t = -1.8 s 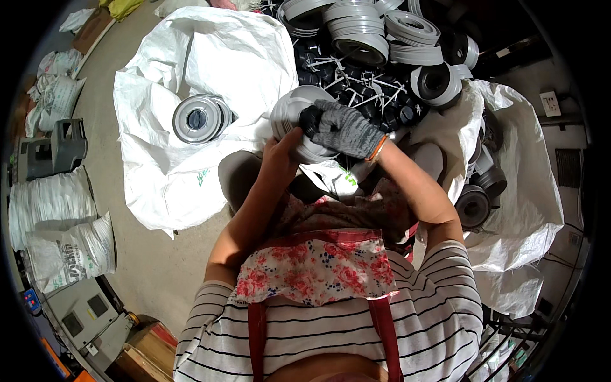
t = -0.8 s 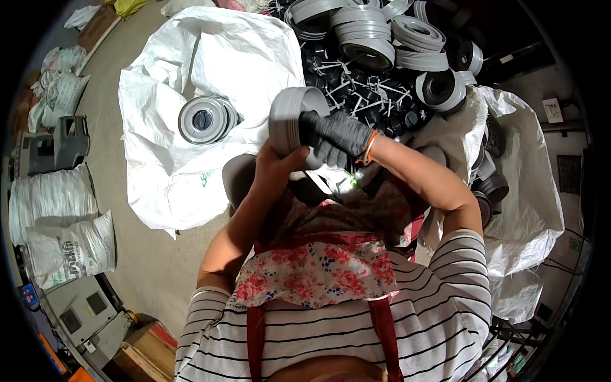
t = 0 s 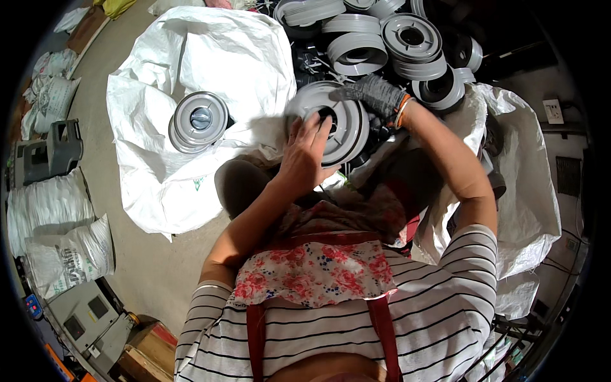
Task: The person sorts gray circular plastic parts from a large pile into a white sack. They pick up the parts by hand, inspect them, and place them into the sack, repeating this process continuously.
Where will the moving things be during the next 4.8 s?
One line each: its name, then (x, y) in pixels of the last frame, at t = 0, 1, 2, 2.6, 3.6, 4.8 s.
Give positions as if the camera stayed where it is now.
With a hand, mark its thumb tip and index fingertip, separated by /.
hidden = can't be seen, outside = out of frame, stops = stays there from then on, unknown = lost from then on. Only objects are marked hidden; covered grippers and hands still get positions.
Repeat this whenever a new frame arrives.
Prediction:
gray plastic wheel: (327, 122) (321, 123) (341, 120) (481, 155) (479, 217) hidden
gray plastic wheel: (357, 54) (357, 54) (357, 54) (357, 54) (336, 97) (223, 95)
black plastic cap: hidden (334, 114) hidden hidden (377, 116) (241, 125)
left hand: (333, 165)/(328, 123) (324, 144)/(322, 125) (337, 166)/(324, 126) (414, 127)/(401, 94) (338, 93)/(340, 96) (237, 122)/(203, 102)
right hand: (341, 95)/(350, 95) (331, 141)/(328, 114) (335, 145)/(344, 114) (305, 183)/(299, 166) (379, 122)/(396, 103) (291, 106)/(304, 95)

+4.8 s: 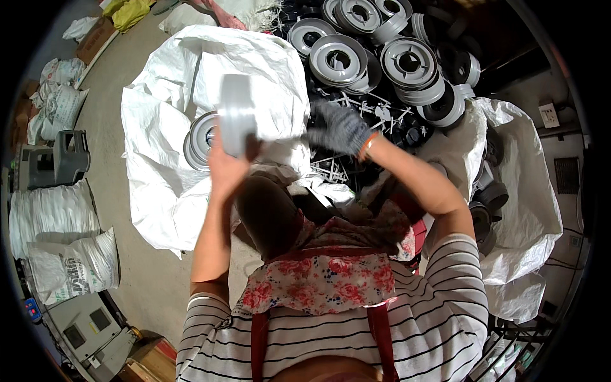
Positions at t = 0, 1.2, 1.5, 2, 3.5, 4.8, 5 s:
gray plastic wheel: (237, 117) (179, 104) stops
gray plastic wheel: hidden (306, 124) (312, 124) (317, 140) (219, 124) stops
gray plastic wheel: hidden (355, 68) (355, 68) (355, 68) (320, 141) (328, 129) (333, 136)
black plastic cap: (253, 146) (181, 104) stops
black plastic cap: hidden hidden (324, 119) (323, 144) (220, 125) stops
left hand: (258, 143)/(223, 123) (315, 129)/(312, 121) (310, 141)/(318, 131) (307, 144)/(310, 145) (316, 131)/(317, 132) (326, 140)/(329, 143) (333, 140)/(335, 144)
right hand: (307, 129)/(317, 118) (353, 119)/(355, 112) (329, 128)/(333, 107) (330, 156)/(320, 124) (356, 95)/(360, 88) (348, 153)/(342, 116) (350, 157)/(344, 120)

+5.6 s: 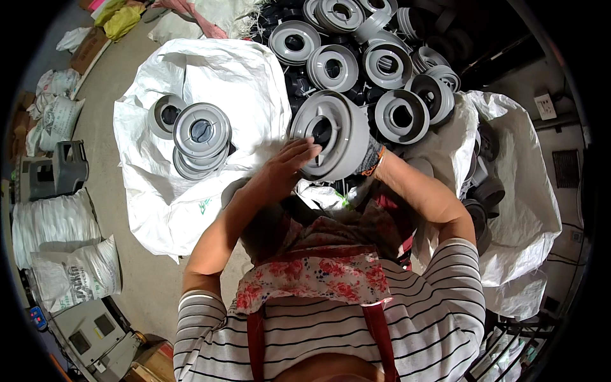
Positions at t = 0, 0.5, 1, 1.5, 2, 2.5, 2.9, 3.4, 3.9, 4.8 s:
gray plastic wheel: (329, 135) (174, 107) (172, 116) stops
gray plastic wheel: (332, 69) (330, 70) (286, 115) (292, 117) (298, 118) (326, 109) (331, 122) (343, 132) (474, 219) (474, 219)
gray plastic wheel: (402, 117) (402, 117) (402, 117) (402, 117) (402, 117) (402, 117) (402, 117) (402, 117) (402, 117) (368, 105)
black plastic cap: (322, 132) (179, 108) (175, 115) stops
black plastic cap: hidden hidden hidden hidden (349, 183) (344, 201) (339, 215) (334, 231) (323, 224) (392, 132)
left hand: (294, 171)/(317, 147) (279, 135)/(263, 118) (290, 123)/(295, 124) (287, 117)/(294, 112) (287, 120)/(296, 108) (304, 135)/(323, 115) (327, 122)/(342, 131) (355, 118)/(363, 135) (407, 144)/(404, 136) (341, 123)/(348, 119)
right hand: (333, 124)/(320, 126) (322, 93)/(323, 92) (296, 79)/(307, 81) (330, 68)/(330, 63) (355, 172)/(354, 169) (335, 242)/(326, 226) (343, 248)/(328, 224) (338, 250)/(322, 228) (333, 244)/(320, 231) (385, 154)/(395, 111)

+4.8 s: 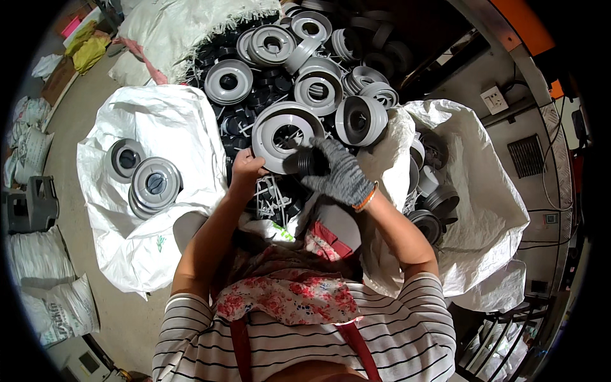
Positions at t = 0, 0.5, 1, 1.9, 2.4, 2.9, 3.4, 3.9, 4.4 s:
gray plastic wheel: (288, 138) (258, 187) (233, 204) (203, 192) (201, 192) (133, 143) hidden hidden hidden
large white woven sack: (153, 186) (153, 186) (153, 186) (153, 186) (153, 186) (153, 182) (77, 215) (122, 187) (120, 179)
black plastic cap: (310, 161) (267, 186) (241, 205) (218, 185) (166, 161) (136, 147) hidden hidden hidden
left hand: (266, 159)/(274, 154) (247, 200)/(254, 185) (215, 208)/(229, 186) (217, 231)/(203, 204) (213, 235)/(188, 207) (109, 197)/(94, 208) unknown
right hand: (305, 184)/(311, 140) (265, 205)/(264, 164) (252, 219)/(226, 199) (199, 201)/(210, 190) (191, 195)/(183, 191) (185, 149)/(220, 114) (108, 105)/(114, 101) (194, 110)/(210, 98) (355, 82)/(364, 75)

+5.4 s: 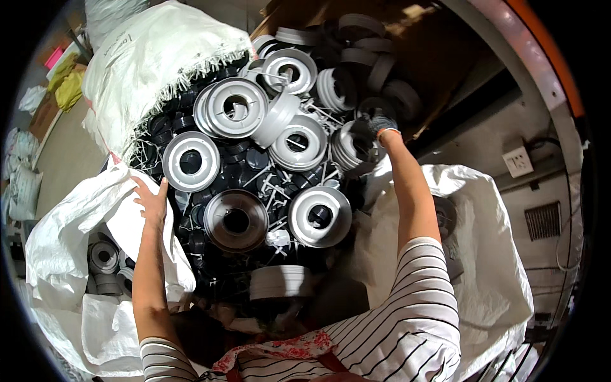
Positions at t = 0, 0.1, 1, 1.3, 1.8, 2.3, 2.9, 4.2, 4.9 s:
gray plastic wheel: (289, 73) (289, 73) (280, 73) (274, 80) hidden hidden hidden hidden hidden
gray plastic wheel: (236, 107) (236, 107) (236, 107) (236, 107) (248, 209) (219, 225) (219, 225) (219, 225) hidden
gray plastic wheel: hidden hidden hidden hidden (258, 86) (266, 88) (232, 141) (207, 169) hidden
right hand: (364, 112)/(371, 104) (359, 119)/(367, 112) (277, 77)/(286, 75) (254, 101)/(264, 88) (269, 169)/(260, 160) (281, 74)/(299, 66) (242, 184)/(241, 178) (323, 142)/(322, 117) (276, 147)/(285, 120)

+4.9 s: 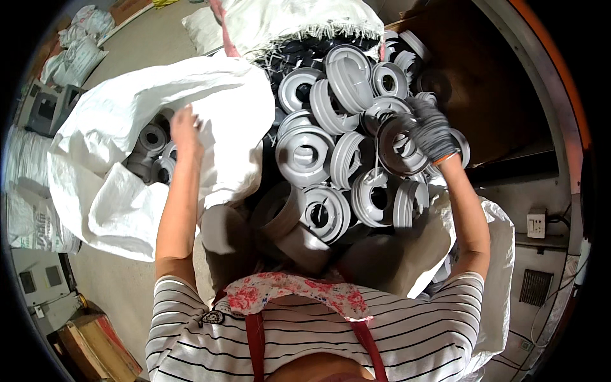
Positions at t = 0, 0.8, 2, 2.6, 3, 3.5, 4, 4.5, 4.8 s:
gray plastic wheel: (305, 155) (305, 155) (306, 157) (258, 188) (247, 204) (246, 194) (130, 151) (159, 169) (159, 169)
gray plastic wheel: hidden hidden hidden hidden (295, 157) (295, 157) (297, 145) (248, 167) (206, 172)
black plastic cap: hidden hidden (354, 142) (268, 186) (258, 205) (260, 197) (129, 149) (158, 168) (158, 168)
left hand: (187, 106)/(190, 106) (152, 50)/(144, 60) (286, 165)/(277, 155) (249, 208)/(257, 193) (233, 211)/(244, 196) (246, 227)/(241, 197) (188, 157)/(173, 134) (230, 165)/(238, 148) (205, 167)/(214, 158)
right hand: (400, 114)/(409, 101) (249, 167)/(245, 148) (365, 136)/(365, 136) (277, 176)/(283, 168) (256, 217)/(254, 182) (251, 212)/(267, 197) (299, 118)/(300, 103) (290, 132)/(292, 126) (268, 151)/(286, 139)

